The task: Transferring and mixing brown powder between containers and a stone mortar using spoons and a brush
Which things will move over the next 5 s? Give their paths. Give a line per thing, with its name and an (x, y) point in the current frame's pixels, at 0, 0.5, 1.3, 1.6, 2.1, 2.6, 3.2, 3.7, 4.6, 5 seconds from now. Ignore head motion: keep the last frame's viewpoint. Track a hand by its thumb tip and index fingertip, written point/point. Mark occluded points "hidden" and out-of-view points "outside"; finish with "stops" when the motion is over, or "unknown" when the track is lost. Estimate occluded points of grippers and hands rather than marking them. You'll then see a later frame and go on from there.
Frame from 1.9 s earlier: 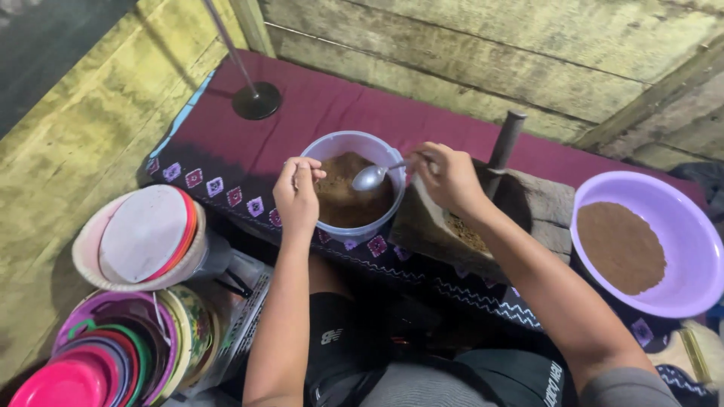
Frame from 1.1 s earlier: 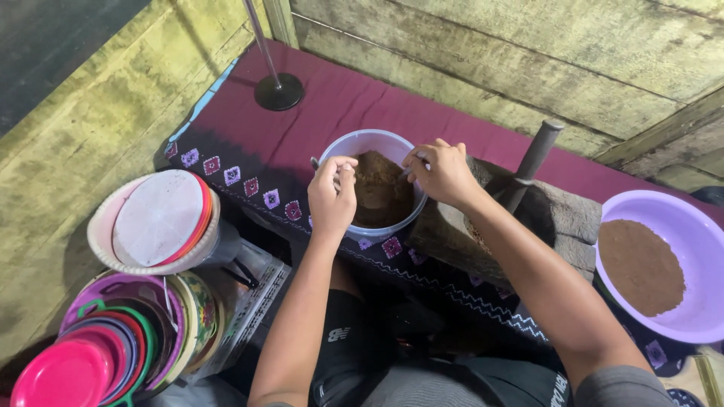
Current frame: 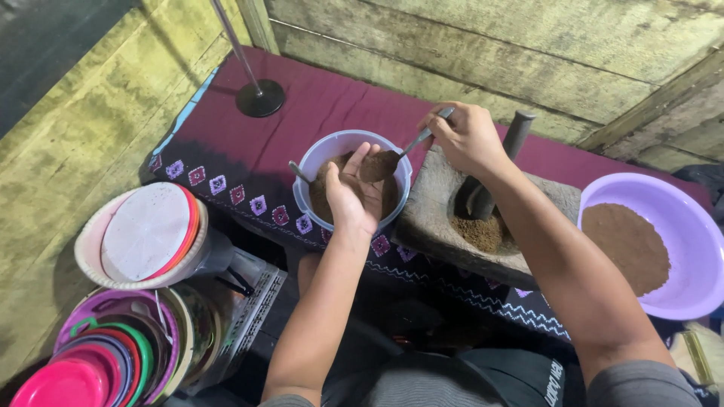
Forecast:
metal spoon: (404, 150) (535, 186) (513, 197) (513, 237) (493, 202) (520, 234) (526, 208) (515, 232) (486, 235) (513, 248)
left hand: (332, 163)/(369, 145) (444, 173)/(476, 167) (471, 176)/(479, 157) (467, 175)/(476, 159) (469, 176)/(481, 164) (471, 179)/(485, 170) (473, 179)/(489, 174) stops
right hand: (428, 121)/(418, 133) (579, 162)/(564, 166) (539, 200)/(531, 192) (525, 245)/(514, 245) (506, 223)/(495, 217) (546, 242)/(532, 245) (549, 228)/(536, 225) (529, 238)/(516, 231) (497, 243)/(489, 240) (514, 252)/(511, 251)

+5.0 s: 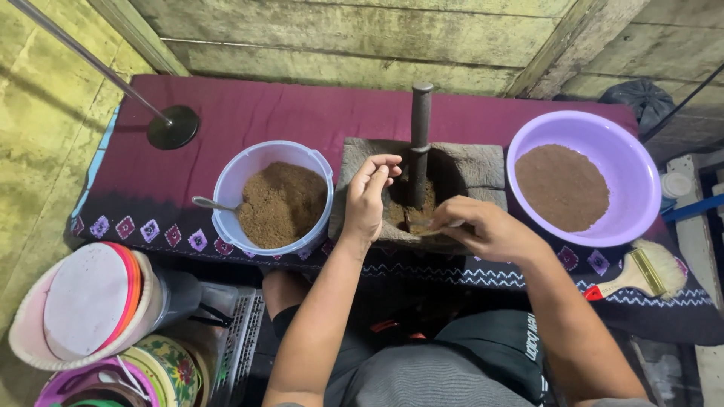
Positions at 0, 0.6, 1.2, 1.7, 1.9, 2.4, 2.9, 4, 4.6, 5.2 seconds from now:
metal spoon: (436, 226) (440, 199) (447, 198) (449, 194) (451, 196) (452, 196) (319, 159) (288, 196) (273, 166) (267, 164)
left hand: (385, 167)/(399, 158) (384, 167)/(399, 158) (385, 167)/(400, 158) (413, 230)/(393, 206) (407, 210)/(401, 184) (372, 218)/(383, 206) (217, 198)/(233, 189) (212, 202)/(225, 193) (201, 192)/(208, 167) (230, 190)/(258, 159)
right hand: (438, 229)/(434, 230) (454, 210)/(448, 208) (467, 209)/(457, 201) (481, 198)/(472, 195) (482, 199)/(472, 195) (482, 198)/(474, 196) (346, 151)/(341, 152) (284, 186)/(289, 188) (281, 134)/(278, 146) (274, 124)/(270, 136)

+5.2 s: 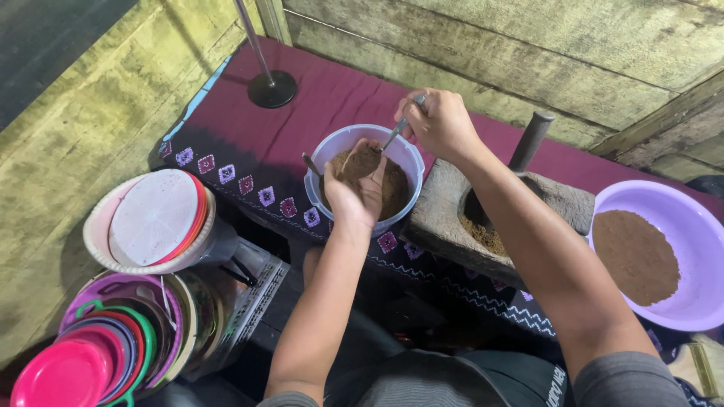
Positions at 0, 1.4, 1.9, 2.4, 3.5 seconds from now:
metal spoon: (385, 145) (543, 220) (528, 209) (536, 228) (537, 234)
left hand: (329, 160)/(364, 139) (500, 186)/(518, 185) (494, 182)/(511, 178) (492, 182)/(510, 178) (485, 248)/(475, 223)
right hand: (406, 111)/(397, 120) (573, 198)/(567, 205) (549, 191)/(540, 196) (570, 205)/(560, 210) (562, 259)/(560, 256)

